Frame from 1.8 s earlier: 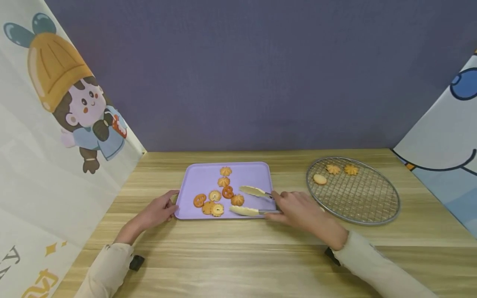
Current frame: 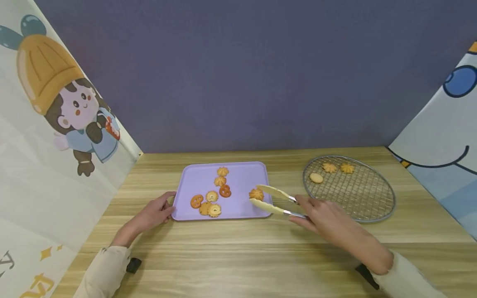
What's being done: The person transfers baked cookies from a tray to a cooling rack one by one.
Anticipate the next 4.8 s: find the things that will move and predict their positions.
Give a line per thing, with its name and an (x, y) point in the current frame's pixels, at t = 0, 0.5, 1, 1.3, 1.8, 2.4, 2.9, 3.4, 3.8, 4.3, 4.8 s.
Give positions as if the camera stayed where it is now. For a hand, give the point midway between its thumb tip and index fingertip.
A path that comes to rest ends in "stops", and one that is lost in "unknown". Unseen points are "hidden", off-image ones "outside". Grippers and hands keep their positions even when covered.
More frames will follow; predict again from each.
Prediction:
metal tongs with cream tips: (285, 205) (300, 205) (318, 206) (328, 204) (341, 201) (346, 203) (348, 204) (348, 204) (340, 202) (310, 205) (282, 204)
golden swirl cookie: (256, 195) (271, 193) (289, 190) (299, 188) (314, 183) (319, 186) (320, 188) stops
right hand: (294, 211) (311, 211) (330, 213) (340, 211) (353, 209) (358, 209) (359, 211) (360, 209) (352, 204) (320, 207) (290, 207)

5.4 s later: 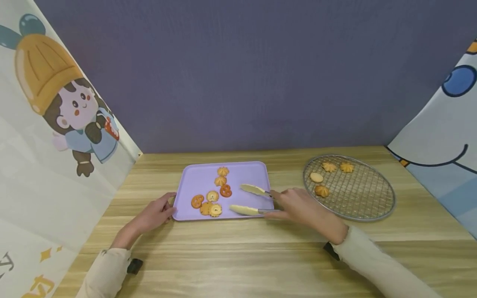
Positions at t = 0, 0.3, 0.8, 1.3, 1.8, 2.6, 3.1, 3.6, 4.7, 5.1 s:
metal tongs with cream tips: (262, 202) (257, 199) (245, 196) (246, 194) (259, 192) (277, 200) (294, 205) (311, 208) (356, 211) (367, 200)
reddish-brown pretzel cookie: (226, 190) (226, 190) (226, 190) (226, 189) (235, 187) (250, 192) (266, 195) (281, 193) (325, 190) (339, 181)
right hand: (271, 209) (263, 203) (255, 203) (257, 202) (267, 197) (288, 207) (304, 212) (322, 215) (369, 219) (379, 207)

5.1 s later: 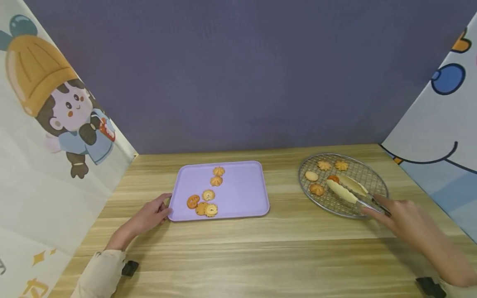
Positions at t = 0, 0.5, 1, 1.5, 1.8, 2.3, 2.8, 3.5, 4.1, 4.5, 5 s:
metal tongs with cream tips: (361, 198) (353, 192) (353, 194) (353, 194) (352, 193) (334, 197) (310, 201) (276, 220) (253, 207) (239, 202) (243, 200)
right hand: (372, 205) (365, 199) (365, 199) (363, 200) (363, 198) (345, 202) (321, 203) (287, 224) (260, 209) (249, 205) (253, 203)

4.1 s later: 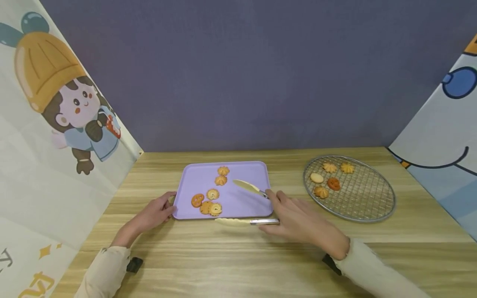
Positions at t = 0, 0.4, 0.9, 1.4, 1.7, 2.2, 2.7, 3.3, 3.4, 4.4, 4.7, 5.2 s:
metal tongs with cream tips: (257, 208) (244, 202) (247, 200) (247, 202) (248, 198) (248, 203) (251, 202) (265, 204) (267, 205) (297, 209) (312, 205) (332, 193)
pale scalloped ring cookie: (215, 209) (215, 209) (217, 206) (221, 205) (224, 201) (225, 199) (230, 198) (240, 197) (242, 198) (270, 200) (283, 192) (305, 179)
right hand: (265, 210) (253, 205) (257, 204) (257, 206) (258, 202) (257, 207) (263, 207) (277, 210) (279, 211) (310, 217) (324, 213) (345, 202)

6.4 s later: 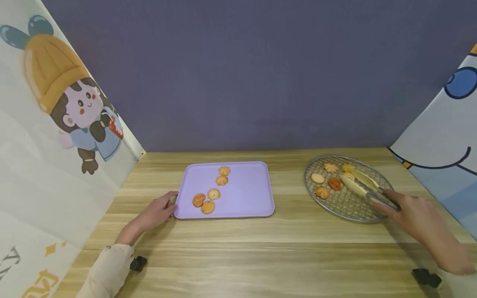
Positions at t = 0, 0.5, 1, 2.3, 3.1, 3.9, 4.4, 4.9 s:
metal tongs with cream tips: (371, 191) (373, 191) (368, 190) (304, 200) (262, 201) (231, 208) (230, 203) (230, 202)
right hand: (384, 200) (386, 200) (380, 198) (317, 204) (272, 206) (241, 210) (240, 208) (239, 206)

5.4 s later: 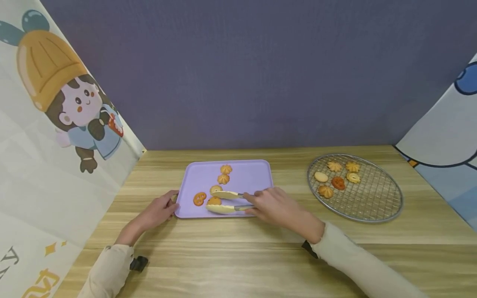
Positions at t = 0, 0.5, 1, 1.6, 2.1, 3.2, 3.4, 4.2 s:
metal tongs with cream tips: (237, 203) (252, 204) (275, 208) (302, 211) (324, 213) (374, 219) stops
flat round orange cookie: (215, 202) (226, 202) (246, 203) (272, 203) (293, 200) (343, 201) stops
right hand: (246, 206) (264, 208) (287, 213) (316, 218) (341, 221) (389, 231) stops

